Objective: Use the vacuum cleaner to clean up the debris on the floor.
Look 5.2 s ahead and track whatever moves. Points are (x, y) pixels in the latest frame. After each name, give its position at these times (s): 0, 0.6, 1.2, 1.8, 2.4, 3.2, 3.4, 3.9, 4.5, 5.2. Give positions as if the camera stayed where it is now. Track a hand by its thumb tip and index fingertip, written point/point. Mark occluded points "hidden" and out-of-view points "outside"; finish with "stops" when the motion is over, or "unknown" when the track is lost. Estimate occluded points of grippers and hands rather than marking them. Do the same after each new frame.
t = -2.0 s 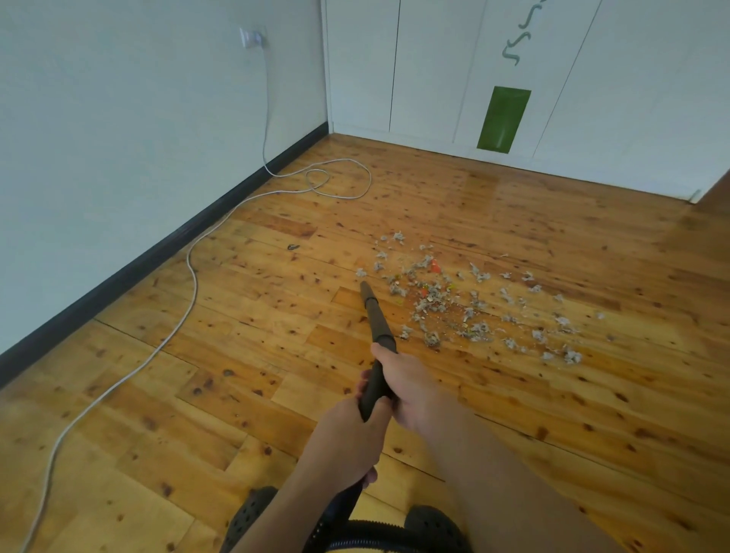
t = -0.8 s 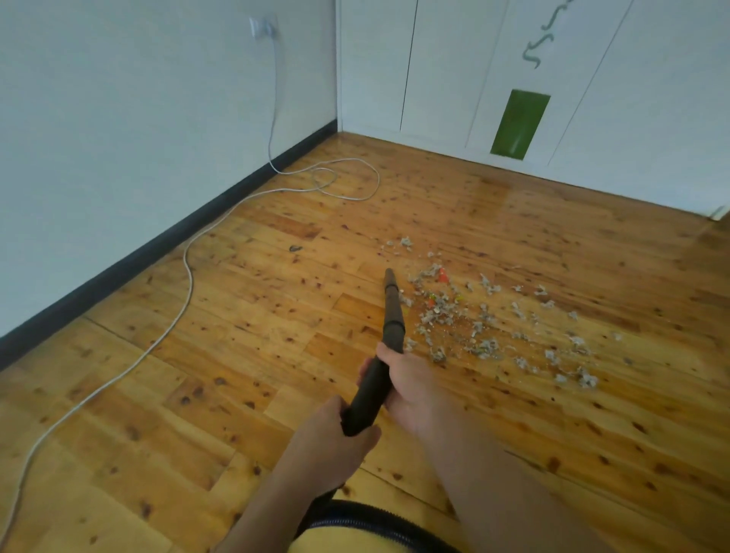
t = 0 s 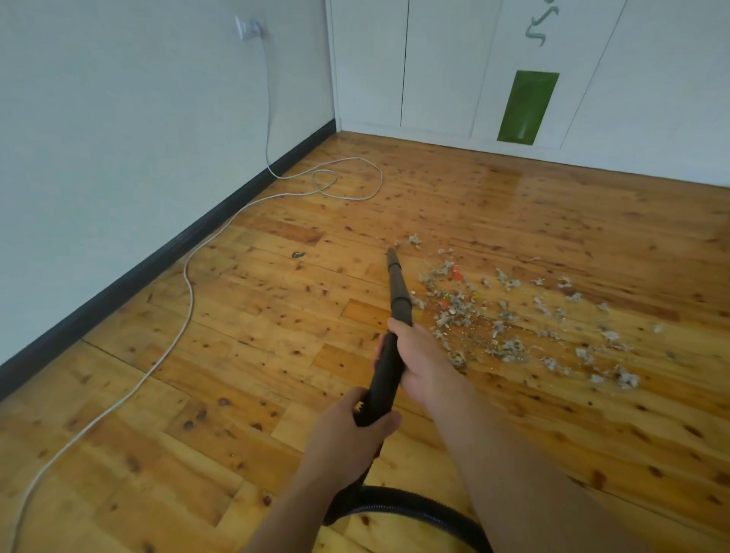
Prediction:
black vacuum hose with nozzle: (395, 345) (381, 325) (397, 332) (406, 334) (413, 344) (418, 331) (420, 320) (424, 302) (426, 347) (420, 402)
left hand: (399, 409)/(386, 403) (386, 376)/(376, 366) (398, 390)/(390, 383) (406, 385)/(400, 378) (415, 381)/(410, 374) (415, 373)/(410, 366) (421, 348)/(416, 346) (424, 325)/(421, 325) (424, 379)/(411, 397) (419, 451)/(399, 470)
right hand: (384, 325)/(383, 323) (370, 306)/(368, 307) (388, 312)/(387, 312) (401, 307)/(402, 307) (416, 306)/(423, 303) (415, 305)/(418, 303) (416, 290)/(420, 289) (420, 274)/(417, 280) (420, 312)/(417, 323) (416, 360)/(411, 363)

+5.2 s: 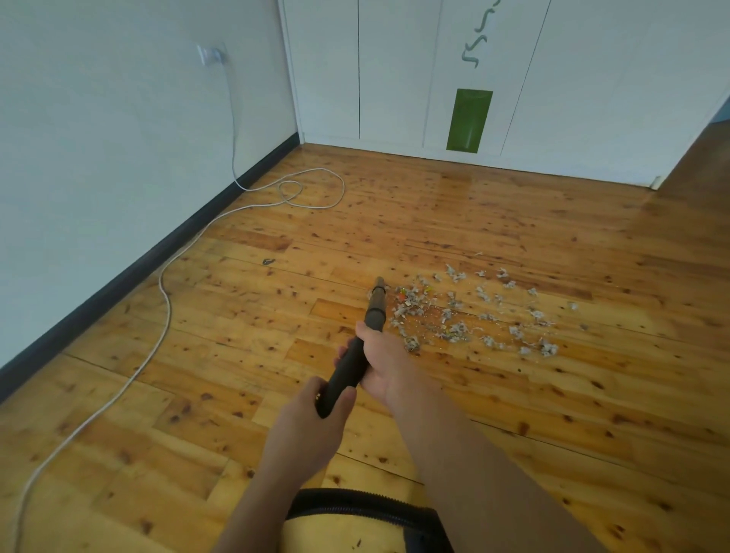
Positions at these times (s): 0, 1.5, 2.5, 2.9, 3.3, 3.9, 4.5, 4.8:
black vacuum hose with nozzle: (355, 357) (295, 387) (246, 411) (249, 418) (256, 428) (251, 434) (273, 444) (272, 468)
left hand: (351, 386)/(339, 400) (286, 421)/(267, 465) (232, 452)/(225, 428) (228, 458)/(227, 429) (240, 466)/(237, 451) (243, 455)/(247, 418) (260, 469)/(257, 431) (264, 496)/(260, 458)
right hand: (352, 329)/(351, 334) (265, 395)/(279, 399) (247, 390)/(252, 399) (246, 394)/(253, 406) (257, 405)/(261, 412) (249, 408)/(251, 422) (271, 415)/(272, 432) (272, 433)/(269, 450)

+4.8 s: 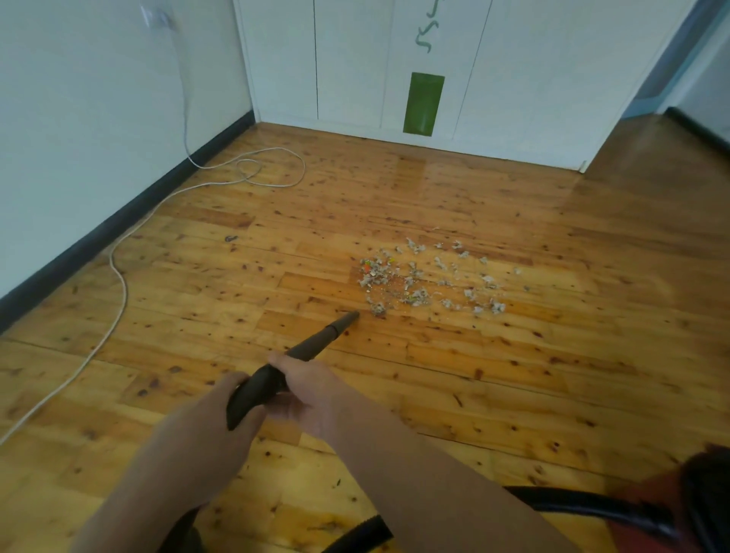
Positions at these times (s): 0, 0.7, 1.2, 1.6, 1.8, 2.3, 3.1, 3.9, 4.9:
black vacuum hose with nozzle: (268, 380) (275, 408) (292, 403) (300, 401) (307, 398) (327, 396) (361, 397) (399, 391) (452, 403)
left hand: (266, 395)/(258, 369) (283, 431)/(275, 413) (299, 425)/(291, 400) (307, 421)/(300, 401) (315, 419)/(309, 402) (337, 416)/(333, 393) (373, 419)/(369, 391) (411, 415)/(406, 389) (464, 421)/(463, 393)
right hand: (265, 355)/(262, 371) (275, 383)/(274, 395) (290, 379)/(289, 392) (297, 378)/(297, 389) (304, 376)/(303, 387) (325, 376)/(322, 386) (358, 378)/(356, 385) (395, 374)/(391, 384) (439, 381)/(429, 397)

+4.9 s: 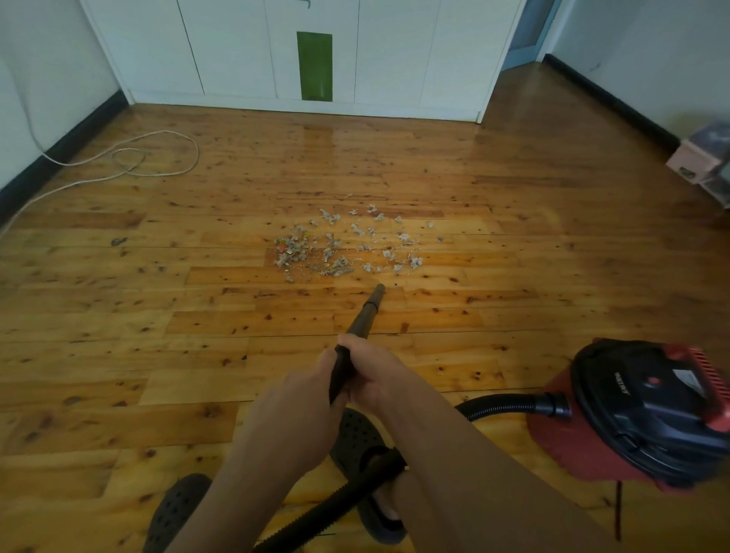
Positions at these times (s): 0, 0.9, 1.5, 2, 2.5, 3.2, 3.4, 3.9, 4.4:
black vacuum hose with nozzle: (343, 359) (382, 360) (416, 354) (422, 353) (422, 353) (402, 356) (396, 354) (384, 356) (370, 357)
left hand: (348, 374)/(346, 346) (393, 378)/(389, 330) (398, 404)/(369, 402) (401, 397)/(378, 390) (402, 394)/(377, 383) (389, 395)/(364, 380) (383, 395)/(363, 376) (369, 404)/(349, 395) (364, 402)/(341, 391)
right hand: (333, 341)/(329, 359) (369, 336)/(363, 353) (410, 316)/(407, 328) (421, 315)/(421, 326) (419, 317)/(417, 327) (400, 320)/(399, 328) (393, 320)/(394, 326) (381, 323)/(380, 329) (365, 324)/(364, 331)

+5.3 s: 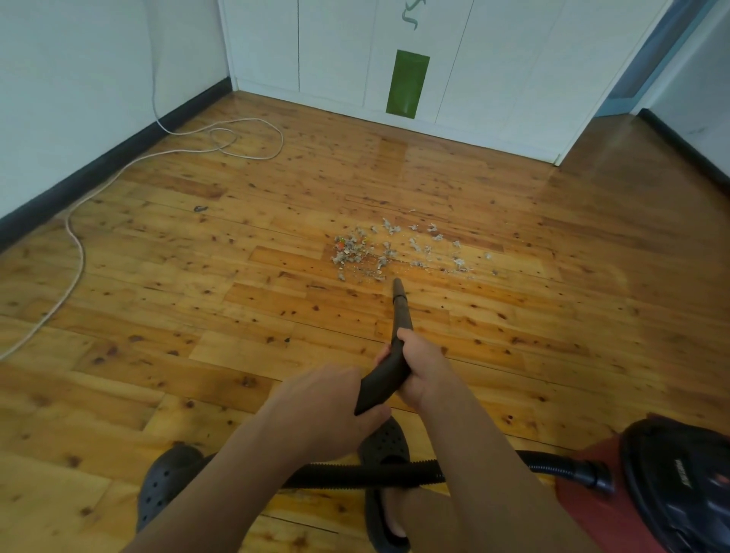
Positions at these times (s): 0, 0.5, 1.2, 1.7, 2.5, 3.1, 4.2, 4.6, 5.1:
black vacuum hose with nozzle: (395, 365) (377, 363) (360, 363) (347, 360) (331, 351) (314, 323) (333, 297) (351, 303) (368, 305)
left hand: (394, 405)/(364, 404) (380, 400)/(364, 373) (362, 401)/(340, 375) (349, 390)/(330, 380) (338, 379)/(320, 367) (322, 345)/(301, 352) (340, 313)/(325, 314) (358, 317)/(343, 316) (373, 322)/(357, 319)
right hand: (391, 333)/(385, 342) (373, 333)/(369, 340) (354, 333)/(350, 341) (339, 328)/(337, 338) (322, 323)/(317, 332) (309, 298)/(305, 309) (329, 278)/(328, 284) (347, 284)/(346, 288) (366, 287)/(364, 289)

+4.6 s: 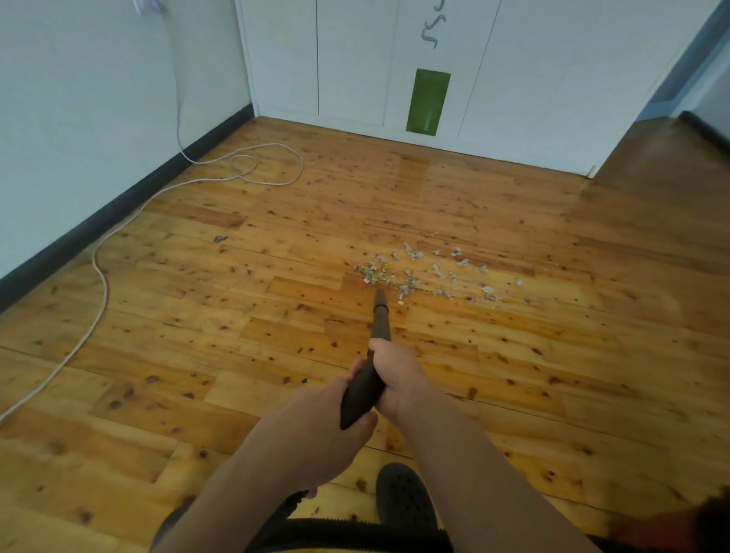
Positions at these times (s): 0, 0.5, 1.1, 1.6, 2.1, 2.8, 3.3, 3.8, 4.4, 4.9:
black vacuum hose with nozzle: (370, 379) (389, 381) (402, 385) (396, 389) (400, 393) (432, 395) (453, 386) (472, 387) (495, 391) (502, 388)
left hand: (378, 407)/(360, 402) (395, 413)/(377, 403) (412, 415)/(396, 418) (411, 418)/(394, 417) (414, 422)/(398, 416) (448, 423)/(429, 402) (462, 418)/(430, 406) (473, 422)/(439, 406) (494, 426)/(466, 408) (496, 417)/(466, 401)
right hand: (365, 349)/(364, 353) (386, 353)/(385, 354) (400, 355)/(403, 356) (399, 354)/(395, 363) (401, 356)/(401, 366) (433, 361)/(432, 368) (452, 355)/(451, 360) (472, 355)/(470, 359) (500, 359)/(501, 364) (506, 356)/(506, 362)

